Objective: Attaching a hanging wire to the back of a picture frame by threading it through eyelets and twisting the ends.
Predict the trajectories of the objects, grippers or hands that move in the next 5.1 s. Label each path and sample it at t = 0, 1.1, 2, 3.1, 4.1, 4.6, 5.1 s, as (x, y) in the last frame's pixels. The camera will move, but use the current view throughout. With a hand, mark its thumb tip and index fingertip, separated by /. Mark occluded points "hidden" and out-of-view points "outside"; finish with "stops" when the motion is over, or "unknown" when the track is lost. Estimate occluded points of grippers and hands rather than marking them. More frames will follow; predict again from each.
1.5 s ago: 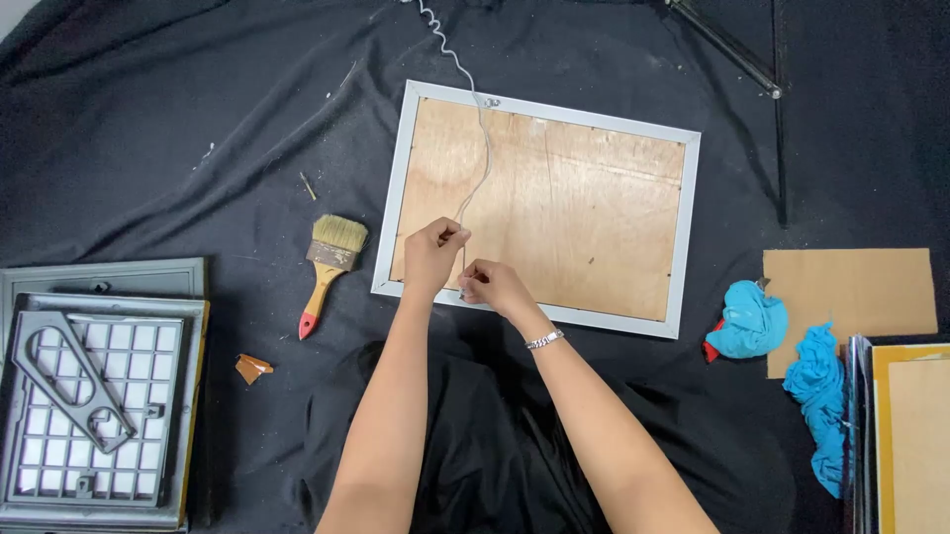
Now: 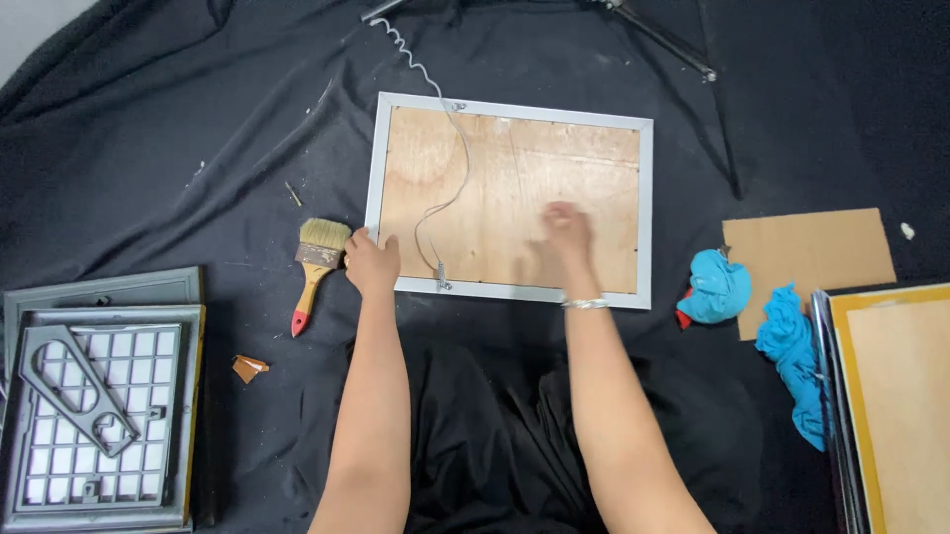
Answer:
white picture frame with plywood back: (511, 199) (505, 194) (523, 210) (500, 192) (551, 209) (554, 212) (556, 205)
left hand: (392, 236)/(366, 230) (374, 246)/(351, 238) (398, 237)/(371, 243) (378, 243)/(366, 252) (501, 301)/(473, 302) (430, 227)/(400, 211) (445, 143)/(419, 138)
right hand: (548, 216)/(550, 208) (623, 268)/(633, 272) (664, 268)/(681, 276) (621, 228)/(677, 235) (599, 253)/(631, 270) (606, 260)/(644, 268) (605, 261)/(645, 266)

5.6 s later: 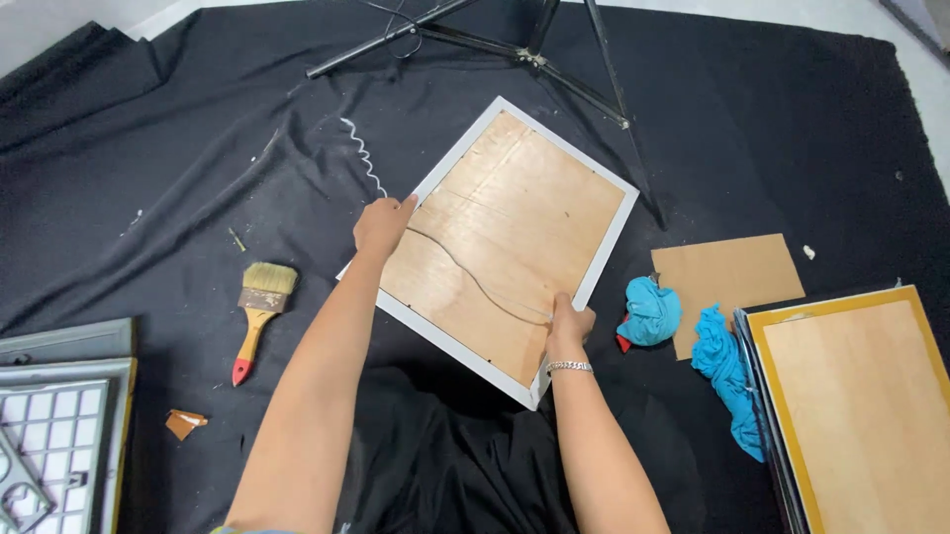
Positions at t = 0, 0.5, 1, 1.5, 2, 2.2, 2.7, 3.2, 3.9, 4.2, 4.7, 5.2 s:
white picture frame with plywood back: (496, 249) (427, 252) (364, 270) (355, 288) (402, 267) (405, 256) (429, 254) (441, 253) (454, 256) (472, 260) (456, 256) (447, 258)
grey hanging wire: (433, 242) (433, 242) (433, 242) (433, 242) (433, 242) (433, 242) (478, 318) (423, 274) (438, 288) (438, 288) (438, 288) (429, 293)
left hand: (409, 195)/(403, 220) (321, 276)/(316, 289) (257, 312)/(257, 328) (267, 349)/(276, 355) (394, 335)/(401, 336) (420, 325)/(423, 331) (483, 346)/(473, 360) (400, 297)/(392, 270) (373, 311)/(362, 326) (398, 326)/(393, 339) (382, 326)/(388, 341) (414, 318)/(393, 319)
right hand: (553, 291)/(573, 301) (509, 283)/(525, 270) (476, 311)/(491, 302) (499, 308)/(507, 300) (526, 296)/(554, 292) (530, 316)/(555, 310) (559, 307)/(579, 295) (561, 313)/(579, 299) (574, 317)/(589, 302) (593, 320)/(609, 315) (569, 301)/(594, 301) (559, 301)/(586, 294)

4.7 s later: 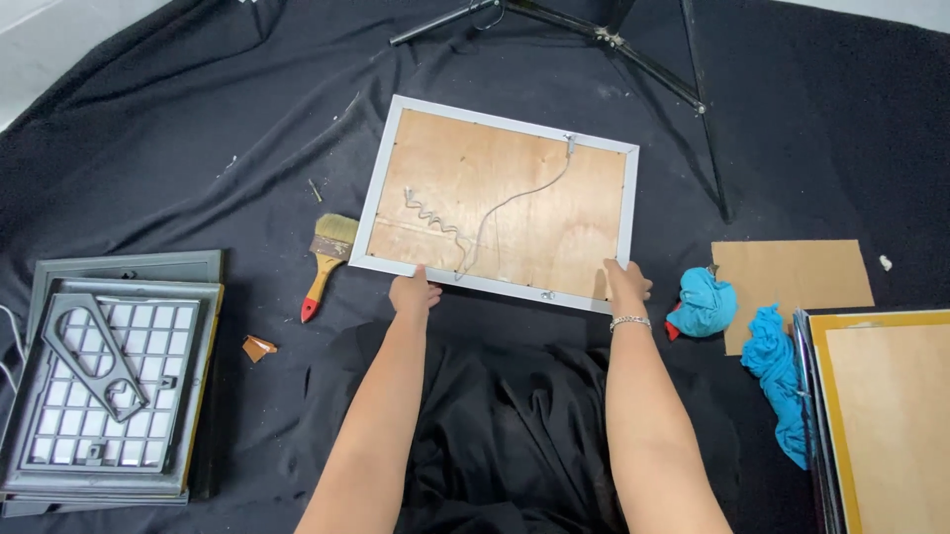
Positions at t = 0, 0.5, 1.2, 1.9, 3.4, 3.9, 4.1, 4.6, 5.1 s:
grey hanging wire: (482, 223) (475, 228) (512, 255) (603, 257) (619, 267) (624, 269) (617, 266) stops
left hand: (418, 263)/(422, 279) (453, 256)/(431, 255) (505, 294)/(499, 293) (524, 264)/(524, 247) (542, 301)/(541, 289) (544, 302)/(545, 296) (543, 300)/(543, 295) stops
right hand: (608, 259)/(632, 262) (596, 258)/(624, 254) (573, 220)/(568, 227) (695, 195)/(692, 189) (567, 302)/(560, 300) (566, 291)/(559, 287) (563, 294)/(560, 293) (560, 299)/(556, 300) (558, 302)/(556, 294)

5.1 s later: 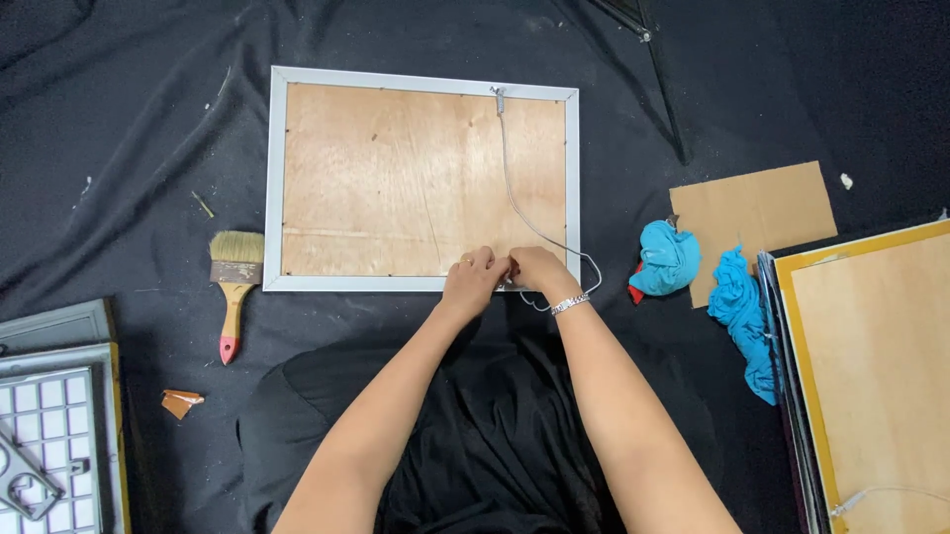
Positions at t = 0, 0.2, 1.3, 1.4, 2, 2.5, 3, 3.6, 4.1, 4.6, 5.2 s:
grey hanging wire: (572, 251) (571, 250) (572, 246) (570, 246) (571, 247) (571, 250) (475, 250) (501, 266) (500, 256) (493, 264) (486, 254)
left hand: (498, 276)/(502, 272) (496, 273)/(503, 271) (500, 281)/(493, 274) (499, 282)/(492, 274) (497, 287)/(494, 277) (477, 265)/(472, 264) (321, 205)/(334, 197) (507, 288)/(500, 272) (499, 272)/(497, 270) (491, 272)/(483, 279) (481, 273)/(481, 274)
right hand: (515, 278)/(512, 267) (516, 273)/(512, 265) (507, 278)/(507, 271) (508, 278)/(509, 271) (507, 281)/(507, 277) (516, 281)/(507, 267) (498, 264)/(492, 260) (567, 191)/(562, 192) (506, 245)/(492, 243) (505, 269)/(509, 271) (489, 252)/(477, 248)

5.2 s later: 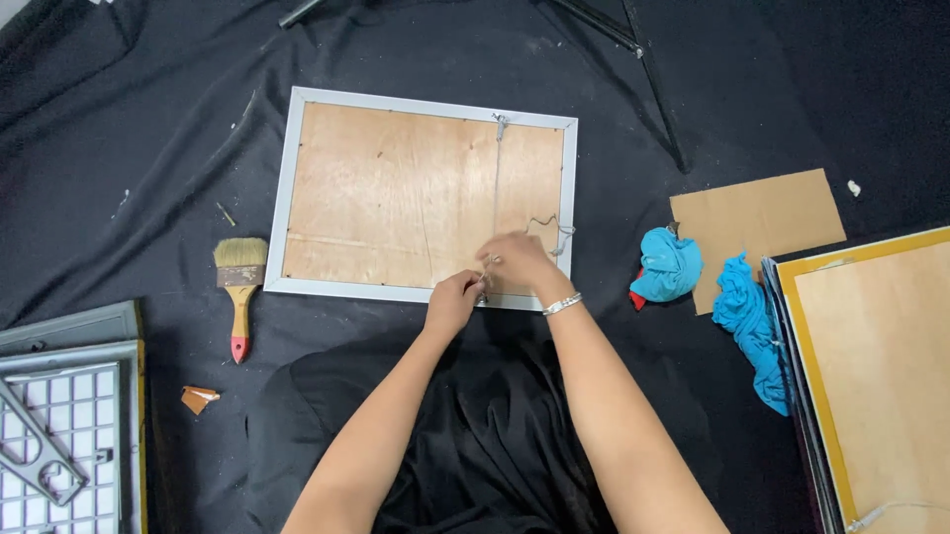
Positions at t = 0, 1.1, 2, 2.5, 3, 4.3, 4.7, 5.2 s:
grey hanging wire: (488, 267) (502, 276) (501, 266) (501, 265) (499, 268) (538, 268) (535, 264) (523, 273)
left hand: (481, 286)/(482, 287) (502, 288)/(495, 292) (502, 287)/(501, 283) (504, 281)/(502, 279) (504, 281)/(502, 279) (507, 296)/(508, 294) stops
right hand: (492, 264)/(480, 261) (519, 273)/(517, 278) (505, 259)/(505, 261) (509, 253)/(508, 256) (521, 256)/(498, 232) (569, 241)/(563, 238) (564, 230)/(553, 231) (542, 233)/(535, 235)

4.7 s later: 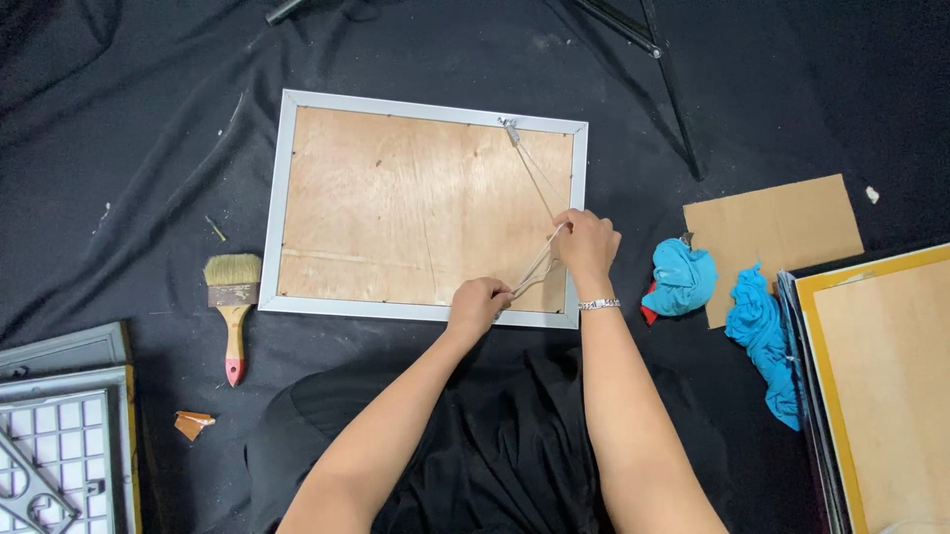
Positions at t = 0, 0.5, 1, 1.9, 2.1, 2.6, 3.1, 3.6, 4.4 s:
grey hanging wire: (537, 264) (524, 274) (497, 268) (491, 269) (490, 269) (488, 269) (481, 262) stops
left hand: (508, 297)/(510, 297) (511, 298)/(510, 297) (506, 297)/(507, 295) (507, 295)/(505, 291) (507, 297)/(504, 291) (504, 296)/(502, 291) (500, 285)/(496, 281) (492, 284)/(488, 281) (491, 283)/(486, 280)
right hand: (566, 229)/(555, 230) (544, 233)/(537, 235) (534, 234)/(527, 219) (520, 276)/(521, 282) (522, 276)/(521, 281) (518, 274)/(517, 279) (510, 278)/(512, 268) (514, 284)/(515, 274) (498, 278)/(502, 281)

